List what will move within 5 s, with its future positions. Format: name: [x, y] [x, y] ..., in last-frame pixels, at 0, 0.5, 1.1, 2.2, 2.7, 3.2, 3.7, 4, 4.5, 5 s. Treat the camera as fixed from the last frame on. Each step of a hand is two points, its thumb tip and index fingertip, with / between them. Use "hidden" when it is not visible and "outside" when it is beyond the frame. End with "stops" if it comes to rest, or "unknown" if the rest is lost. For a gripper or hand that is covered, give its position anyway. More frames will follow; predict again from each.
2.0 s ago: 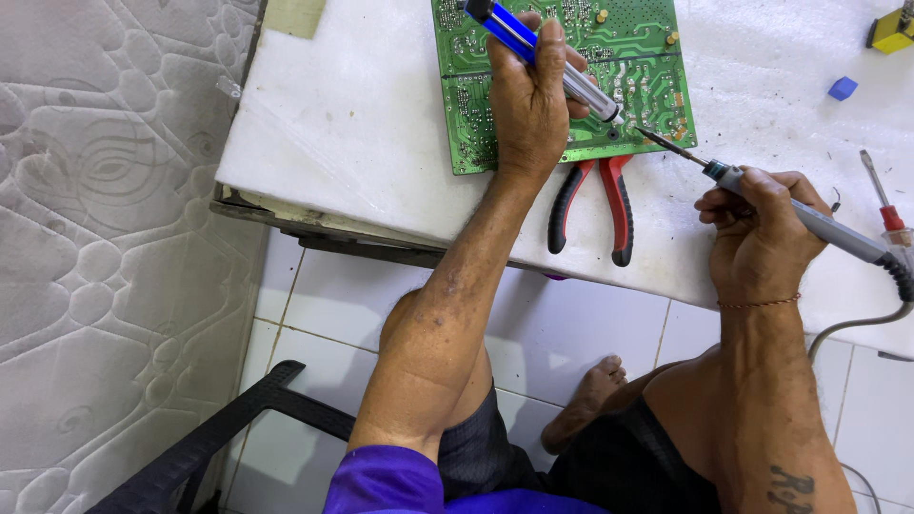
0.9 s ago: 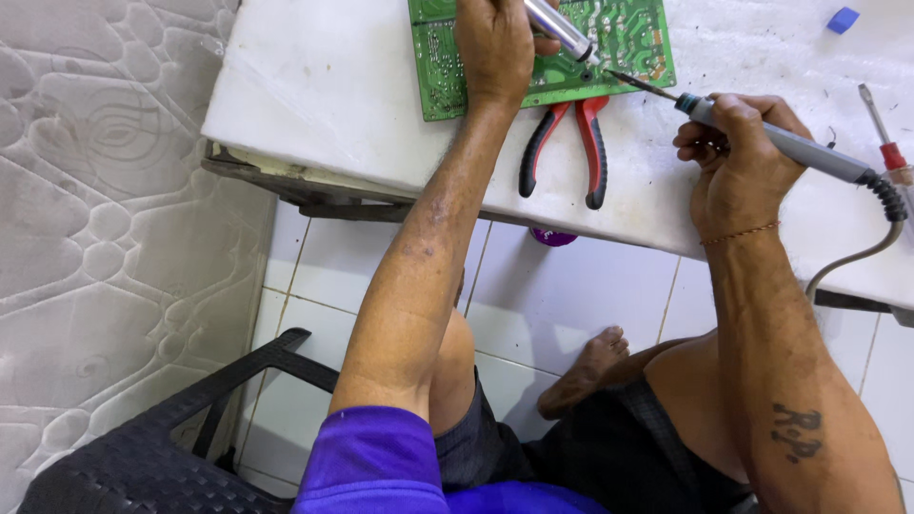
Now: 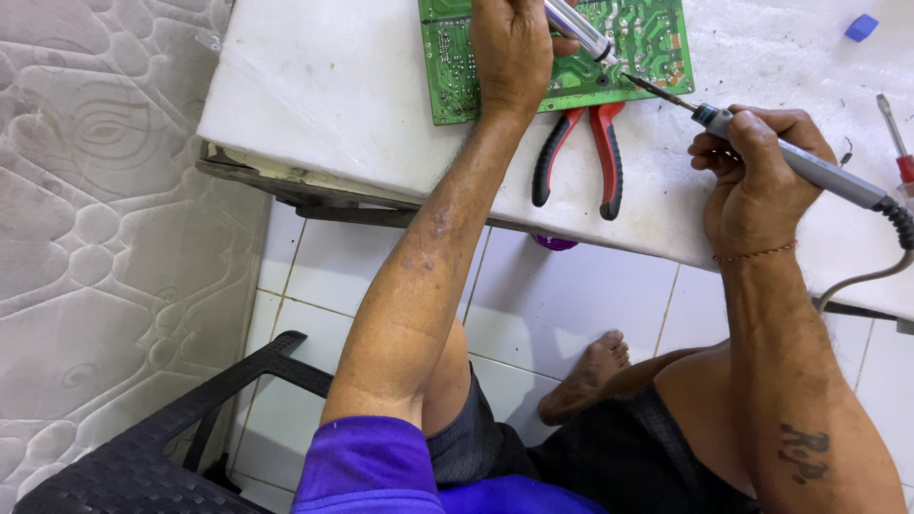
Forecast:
gray soldering iron: [781, 151] [780, 153] [772, 155] [760, 161] [772, 152] [760, 161] [774, 156] stops
right hand: [739, 117]/[742, 130] [738, 121]/[736, 130] [730, 122]/[730, 123] [715, 130]/[713, 118] [728, 122]/[723, 115] [718, 130]/[713, 120] [731, 126]/[725, 120] stops

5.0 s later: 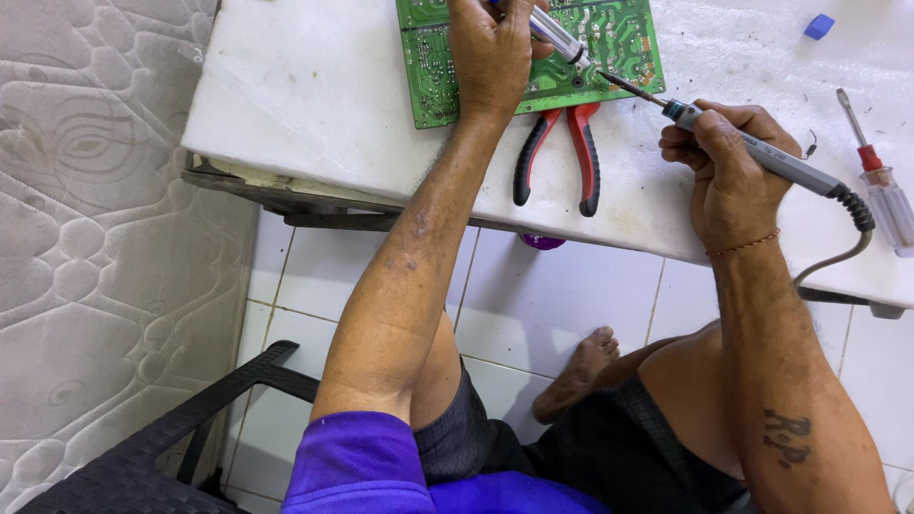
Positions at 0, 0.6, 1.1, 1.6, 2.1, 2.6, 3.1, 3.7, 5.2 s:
gray soldering iron: [744, 146] [745, 147] [743, 147] [744, 148] [743, 148] [693, 190] [643, 195] [634, 199] [681, 191]
right hand: [703, 117]/[698, 117] [703, 117]/[695, 119] [701, 118]/[697, 121] [704, 121]/[698, 122] [702, 120]/[696, 126] [657, 156]/[668, 143] [618, 163]/[625, 152] [617, 160]/[616, 154] [643, 154]/[659, 147]

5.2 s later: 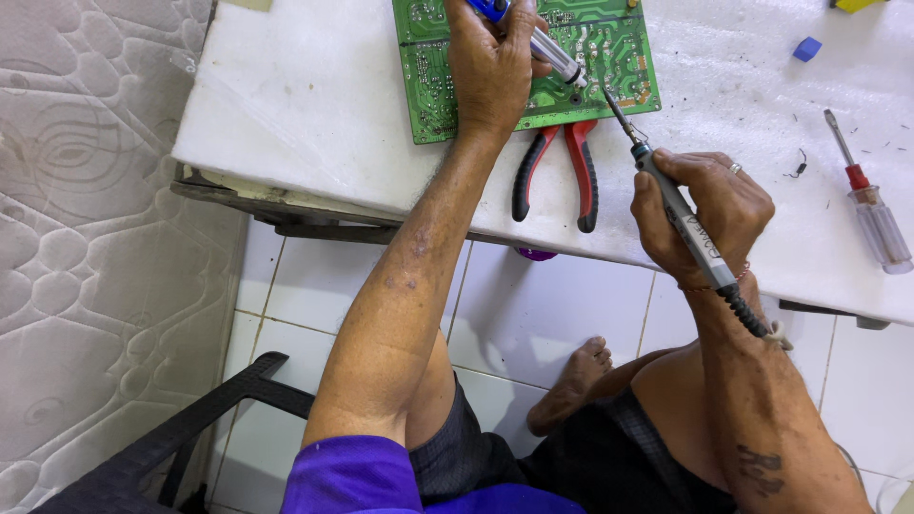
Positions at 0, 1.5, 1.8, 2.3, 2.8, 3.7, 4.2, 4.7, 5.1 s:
gray soldering iron: [680, 210] [861, 77] [826, 152] [761, 219] [613, 235] [607, 228] [594, 225] stops
left hand: [524, 1]/outside outside/[520, 10] outside outside/[509, 4] outside [531, 2]/[516, 8] [530, 3]/[506, 3] outside outside
right hand: [643, 173]/[658, 166] [884, 63]/[883, 48] [766, 108]/[794, 115] [713, 187]/[747, 184] [596, 206]/[604, 208] [597, 194]/[598, 198] [592, 193]/[582, 200] stops

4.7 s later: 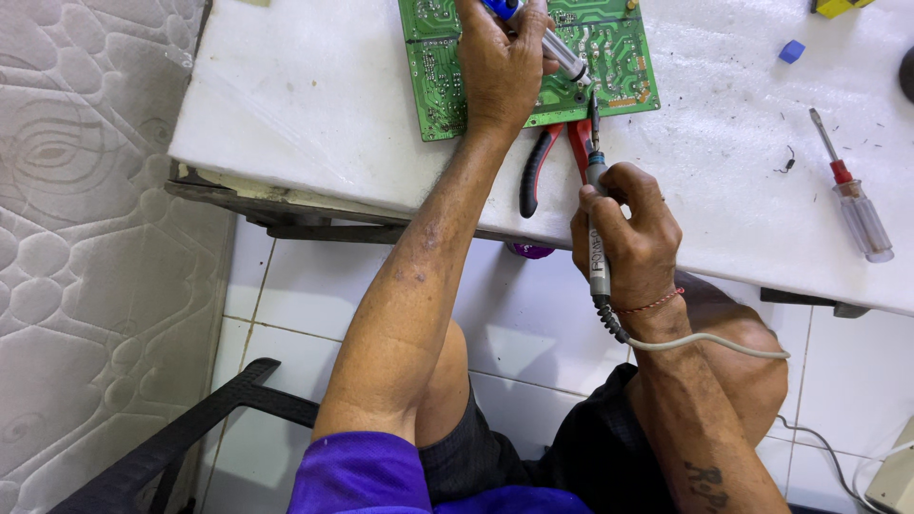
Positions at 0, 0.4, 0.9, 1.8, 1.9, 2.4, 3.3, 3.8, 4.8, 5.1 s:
gray soldering iron: [597, 218] [600, 218] [612, 212] [578, 213] [582, 213] [703, 190] [721, 180] [728, 172] [743, 165] [732, 171]
blue and silver desoldering pump: [533, 27] [533, 25] [533, 28] [530, 23] [531, 27] [539, 32] [551, 40] [555, 48] stops
left hand: outside outside [540, 1]/[514, 1] outside [537, 0]/outside [544, 2]/[540, 11] [533, 17]/[532, 44] [523, 27]/[537, 37] [530, 26]/[539, 41] [530, 21]/[543, 35]
right hand: [598, 191]/[590, 198] [598, 190]/[593, 196] [604, 192]/[601, 204] [589, 195]/[574, 204] [592, 197]/[581, 208] [655, 161]/[676, 164] [677, 157]/[699, 160] [685, 153]/[709, 154] [698, 149]/[723, 147] [692, 152]/[703, 145]

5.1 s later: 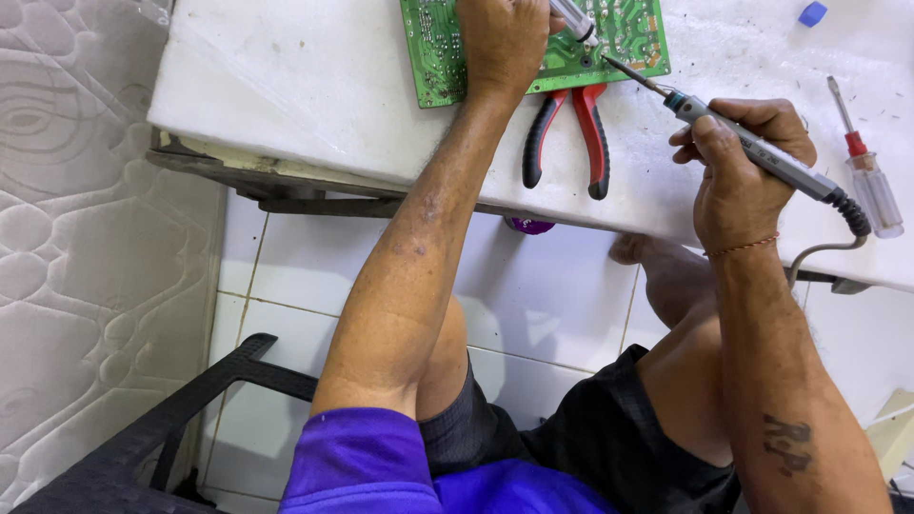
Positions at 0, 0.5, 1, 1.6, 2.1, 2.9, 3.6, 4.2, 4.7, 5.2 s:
left hand: outside outside outside outside [541, 5]/outside outside outside/[541, 2] outside/[545, 1] [546, 2]/outside outside
right hand: [702, 122]/[715, 114] [718, 110]/[726, 131] [720, 107]/[724, 127] [707, 121]/[718, 124] stops

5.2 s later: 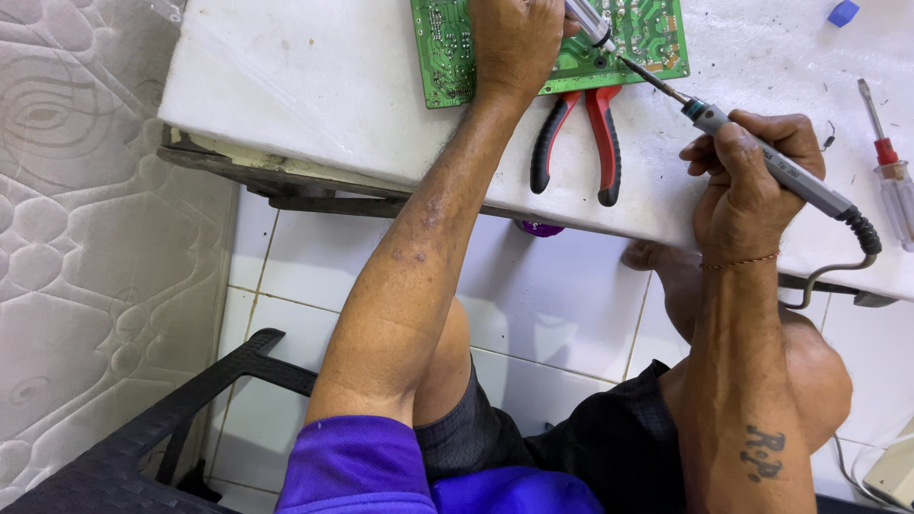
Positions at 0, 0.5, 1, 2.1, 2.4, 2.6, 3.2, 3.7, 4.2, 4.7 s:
left hand: outside outside outside [564, 5]/outside outside outside outside outside/[555, 3] outside outside

